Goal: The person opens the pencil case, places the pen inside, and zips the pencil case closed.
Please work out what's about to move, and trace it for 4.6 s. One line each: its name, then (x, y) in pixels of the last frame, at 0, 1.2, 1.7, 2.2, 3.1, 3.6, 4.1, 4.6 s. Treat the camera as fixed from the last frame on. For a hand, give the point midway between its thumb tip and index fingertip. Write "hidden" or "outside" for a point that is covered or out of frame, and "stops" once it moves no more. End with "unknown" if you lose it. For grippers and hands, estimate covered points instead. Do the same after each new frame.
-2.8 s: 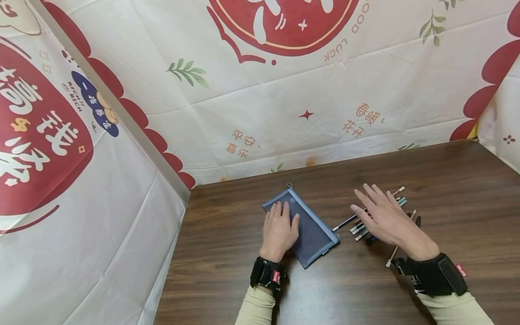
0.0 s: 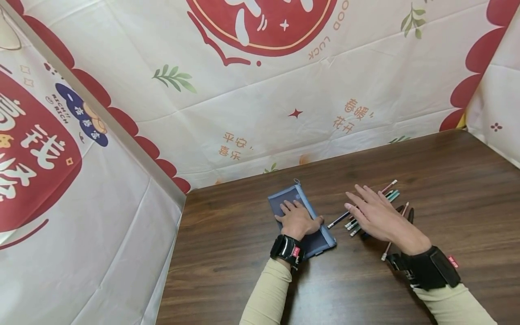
left hand: (317, 208) (320, 214) (311, 210) (310, 212) (304, 210) (302, 210) stops

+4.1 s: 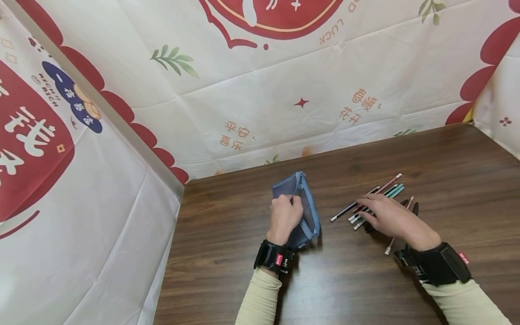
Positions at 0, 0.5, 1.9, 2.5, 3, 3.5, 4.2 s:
blue and black pen: (415, 213) (415, 213) (404, 236) (397, 224) (378, 212) (363, 204) (354, 195)
right hand: (366, 208) (397, 213) (415, 236) (404, 227) (390, 219) (376, 211) (365, 200)

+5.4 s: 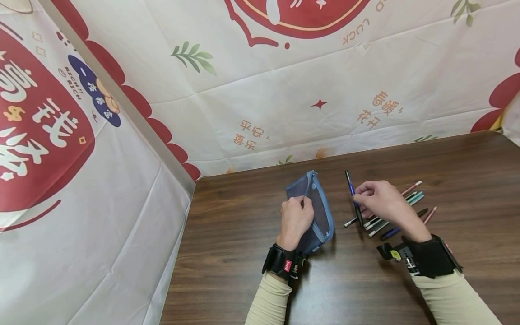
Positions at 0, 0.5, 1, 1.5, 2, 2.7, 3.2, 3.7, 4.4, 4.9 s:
blue and black pen: (354, 198) (347, 197) (343, 198) (338, 200) (334, 200) (331, 201) (330, 202) (330, 202) hidden hidden
right hand: (362, 198) (355, 196) (351, 196) (346, 198) (343, 198) (340, 200) stops

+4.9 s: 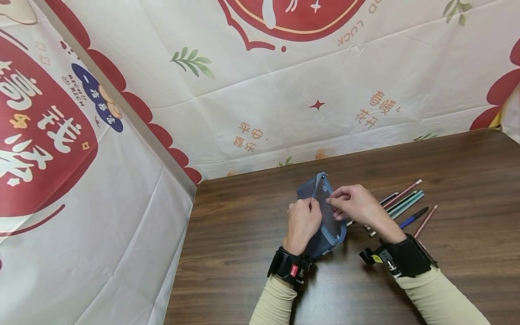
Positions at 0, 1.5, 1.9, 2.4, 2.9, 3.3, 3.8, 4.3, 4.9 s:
right hand: (338, 202) (381, 198) (388, 206) (394, 213) (407, 217) (412, 223) stops

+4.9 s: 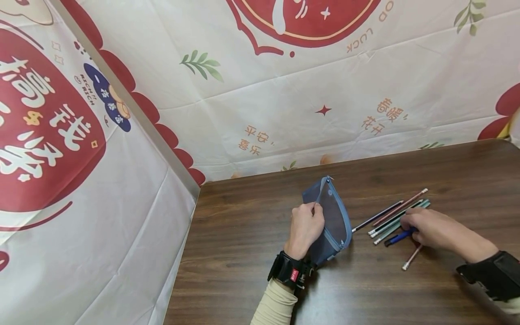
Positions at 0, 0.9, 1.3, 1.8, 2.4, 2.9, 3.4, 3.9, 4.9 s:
blue and black pen: (406, 233) (403, 231) (403, 227) (403, 219) (397, 209) (392, 206) (390, 205) (384, 204) (365, 206)
right hand: (419, 234) (417, 231) (417, 229) (413, 219) (410, 215) (405, 211) (400, 208) (395, 205) (376, 204)

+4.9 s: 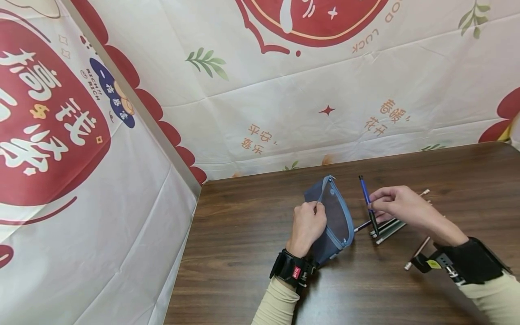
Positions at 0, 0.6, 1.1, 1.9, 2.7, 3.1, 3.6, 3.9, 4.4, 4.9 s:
blue and black pen: (369, 205) (360, 204) (353, 205) (343, 206) hidden hidden hidden hidden hidden hidden
right hand: (379, 203) (370, 202) (362, 202) (353, 205) (357, 206) (364, 208) (374, 211) (385, 214) (402, 212) (419, 217)

